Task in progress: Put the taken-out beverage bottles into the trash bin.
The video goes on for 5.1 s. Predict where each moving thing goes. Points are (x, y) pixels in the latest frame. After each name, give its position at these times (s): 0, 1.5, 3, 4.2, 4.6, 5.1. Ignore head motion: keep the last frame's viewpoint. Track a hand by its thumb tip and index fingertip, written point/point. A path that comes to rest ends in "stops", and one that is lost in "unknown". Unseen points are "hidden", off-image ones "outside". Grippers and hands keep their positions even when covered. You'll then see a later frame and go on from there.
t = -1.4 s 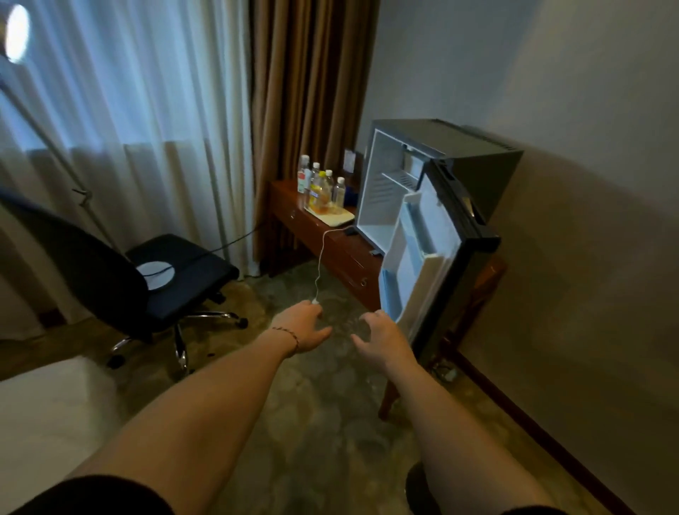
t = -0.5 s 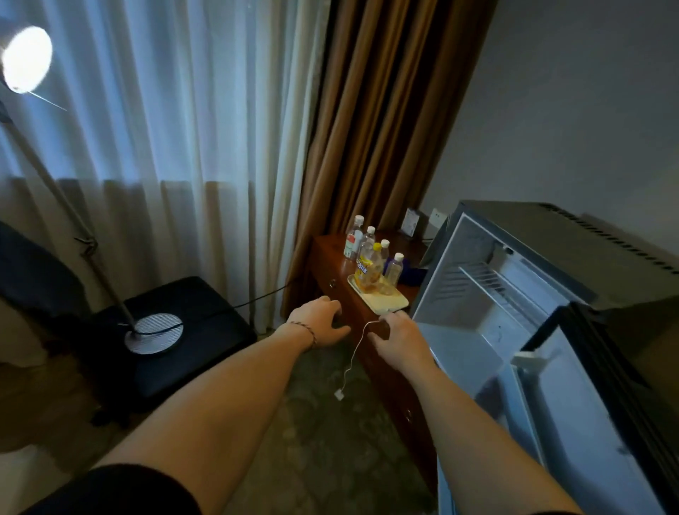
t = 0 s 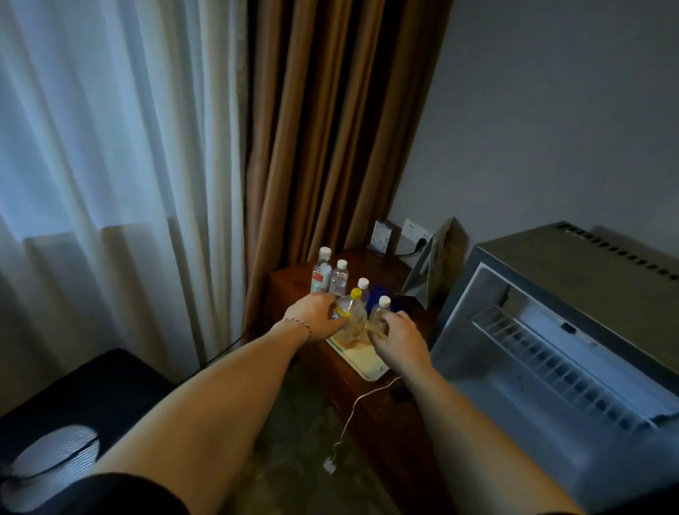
clear bottle with pale label: (362, 295) (361, 295) (381, 398) hidden hidden hidden
clear unlabeled bottle with white cap: (379, 317) (376, 310) (416, 431) hidden hidden hidden
left hand: (348, 317)/(336, 309) (369, 287)/(368, 283) (416, 380)/(418, 369) unknown
right hand: (367, 328)/(375, 322) (378, 298)/(382, 297) (429, 400)/(446, 402) unknown

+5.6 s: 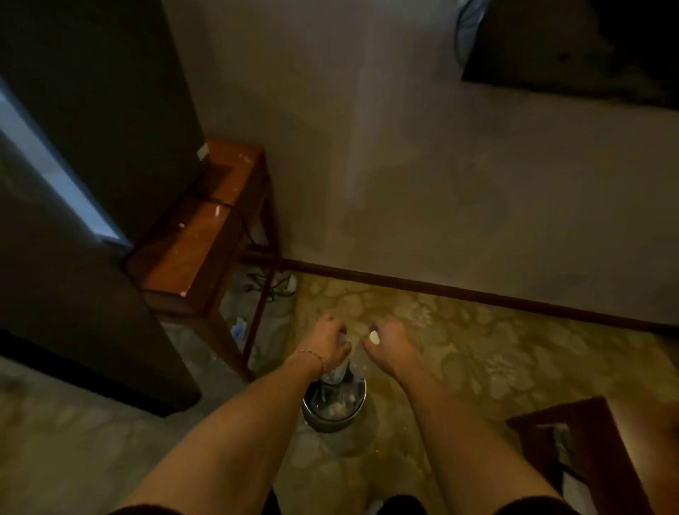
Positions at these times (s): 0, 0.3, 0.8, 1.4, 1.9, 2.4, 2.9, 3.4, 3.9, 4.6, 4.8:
clear bottle with pale label: (336, 368) (333, 383) (330, 398) (329, 402) (329, 402) (329, 402) hidden hidden hidden hidden hidden
clear unlabeled bottle with white cap: (363, 363) (351, 379) (343, 395) (344, 390) (344, 390) (344, 390) hidden hidden hidden hidden hidden
left hand: (349, 343)/(344, 333) (340, 361)/(334, 355) (338, 380)/(334, 376) (338, 376)/(333, 369) (336, 335)/(325, 321) (264, 412)/(243, 395) outside outside outside outside outside
right hand: (362, 336)/(370, 331) (349, 360)/(354, 355) (342, 379)/(345, 377) (349, 376)/(352, 370) (349, 330)/(359, 316) (294, 398)/(308, 367) outside outside outside outside outside

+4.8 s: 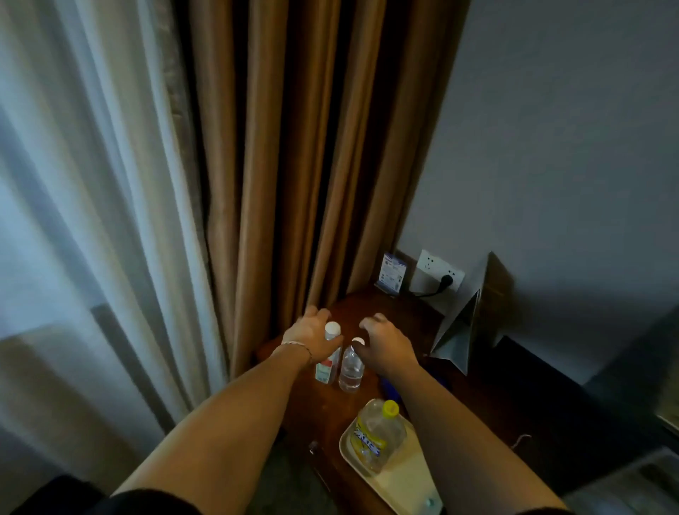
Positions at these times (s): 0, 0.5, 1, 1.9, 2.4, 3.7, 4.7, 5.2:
bottle with red and white label: (329, 356) (329, 357) (326, 358) outside outside hidden hidden outside
left hand: (342, 334)/(328, 312) (343, 335)/(340, 318) (335, 336)/(334, 324) outside outside unknown
right hand: (355, 340)/(360, 327) (360, 335)/(367, 325) (361, 341)/(368, 332) outside outside unknown

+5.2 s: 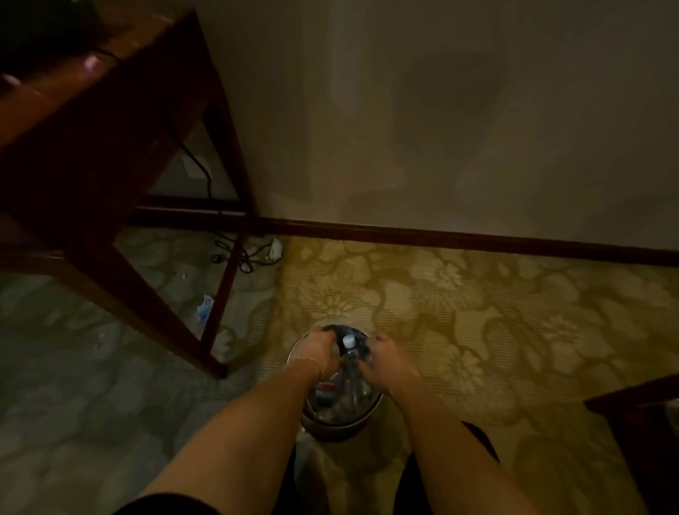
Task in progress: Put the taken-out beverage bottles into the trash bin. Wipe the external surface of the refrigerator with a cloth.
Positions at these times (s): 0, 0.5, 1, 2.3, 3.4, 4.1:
bottle with red and white label: (328, 380) (334, 376) (298, 360) hidden hidden hidden
left hand: (342, 357)/(339, 346) (348, 354)/(340, 331) (342, 261)/(318, 227) unknown
right hand: (357, 357)/(364, 348) (362, 356)/(371, 346) (378, 244)/(401, 224) unknown

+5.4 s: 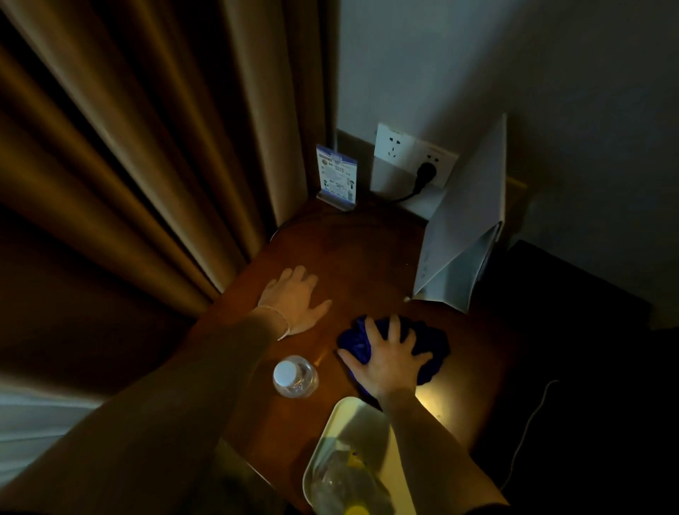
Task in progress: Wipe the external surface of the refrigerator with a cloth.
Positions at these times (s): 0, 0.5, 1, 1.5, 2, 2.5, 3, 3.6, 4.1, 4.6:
blue cloth: (393, 350) (381, 353) (380, 352) (454, 494) outside hidden hidden hidden hidden hidden
left hand: (330, 299)/(316, 275) (329, 298)/(319, 280) (351, 292)/(336, 270) (403, 413)/(368, 344) outside unknown
right hand: (343, 349)/(370, 319) (351, 362)/(367, 340) (358, 345)/(375, 315) (421, 493)/(453, 416) outside unknown

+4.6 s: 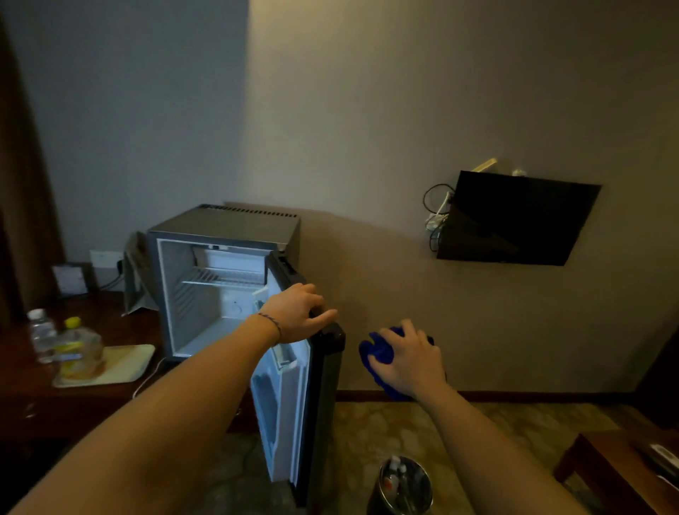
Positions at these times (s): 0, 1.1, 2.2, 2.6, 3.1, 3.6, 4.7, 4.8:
blue cloth: (386, 361) (190, 263) (202, 218) (200, 220) (198, 214) (207, 206) (173, 222) (176, 221)
mini fridge door: (297, 377) (213, 329) (240, 313) stops
left hand: (335, 310)/(314, 321) (144, 257)/(136, 261) (177, 211)/(169, 219) (178, 217)/(178, 222) (173, 216)/(179, 226) (169, 220)/(180, 231) (162, 230)/(180, 236) (168, 230)/(179, 234)
right hand: (368, 354)/(378, 330) (173, 258)/(190, 245) (190, 216)/(196, 208) (187, 218)/(192, 209) (184, 208)/(187, 206) (191, 198)/(198, 198) (155, 216)/(163, 218) (157, 213)/(165, 214)

